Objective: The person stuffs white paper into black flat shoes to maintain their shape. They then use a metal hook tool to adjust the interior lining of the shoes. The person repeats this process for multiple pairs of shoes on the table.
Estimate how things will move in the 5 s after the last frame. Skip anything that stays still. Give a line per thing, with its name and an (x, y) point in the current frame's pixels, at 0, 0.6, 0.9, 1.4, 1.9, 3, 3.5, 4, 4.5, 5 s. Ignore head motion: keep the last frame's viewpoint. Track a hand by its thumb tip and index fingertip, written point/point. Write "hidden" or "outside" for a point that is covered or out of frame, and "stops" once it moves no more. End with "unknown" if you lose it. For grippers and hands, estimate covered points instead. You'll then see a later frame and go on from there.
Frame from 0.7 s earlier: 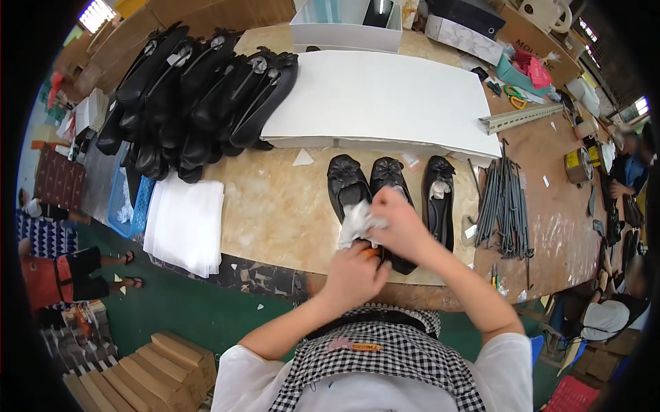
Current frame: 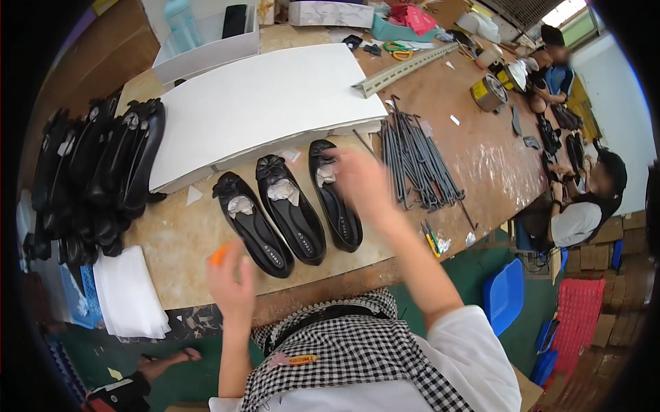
black flat shoe with bow: (253, 225) (252, 213) (246, 211) (242, 220) (212, 217) (201, 245) stops
black flat shoe with bow: (291, 209) (291, 209) (291, 209) (291, 209) (291, 209) (275, 210) (266, 216) (240, 225) stops
black flat shoe with bow: (334, 199) (334, 199) (334, 199) (334, 199) (334, 199) (334, 199) (334, 199) (334, 199) (295, 196) (273, 205)
crumpled white paper wad: (240, 206) (243, 184) (238, 183) (231, 188) hidden (202, 220) stops
thin gray hooked rod: hidden hidden (262, 205) (250, 204) hidden (196, 255) stops
thin gray hooked rod: hidden hidden hidden hidden hidden (286, 208) (277, 200) (243, 237) stops
thin gray hooked rod: hidden hidden hidden hidden hidden hidden hidden (373, 160) (353, 178) (290, 211)
left hand: (246, 254)/(237, 239) (240, 227)/(269, 214) (224, 230)/(247, 212) (224, 253)/(242, 223) (211, 238)/(181, 223) (245, 228)/(272, 213) (252, 244)/(268, 218) (319, 210)/(301, 181) (271, 205)/(309, 206) (260, 224)/(268, 201)
right hand: (332, 170)/(332, 152) (352, 200)/(350, 183) (287, 235)/(280, 225) (258, 227)/(259, 213) (405, 181)/(414, 177) (308, 242)/(303, 227) (292, 223)/(291, 205) (395, 184)/(405, 186) (362, 212)/(362, 189) (317, 244)/(301, 236)

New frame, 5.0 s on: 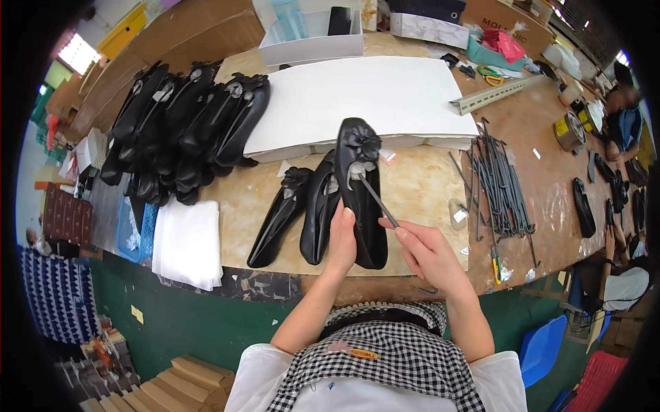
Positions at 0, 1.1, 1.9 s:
black flat shoe with bow: (361, 194) (400, 206) (400, 206)
thin gray hooked rod: (378, 201) (404, 213) (404, 213)
left hand: (346, 207)/(355, 191) (229, 252)/(215, 225) (226, 262)/(210, 240)
right hand: (398, 235)/(383, 226) (454, 227)/(453, 207) (437, 237)/(433, 210)

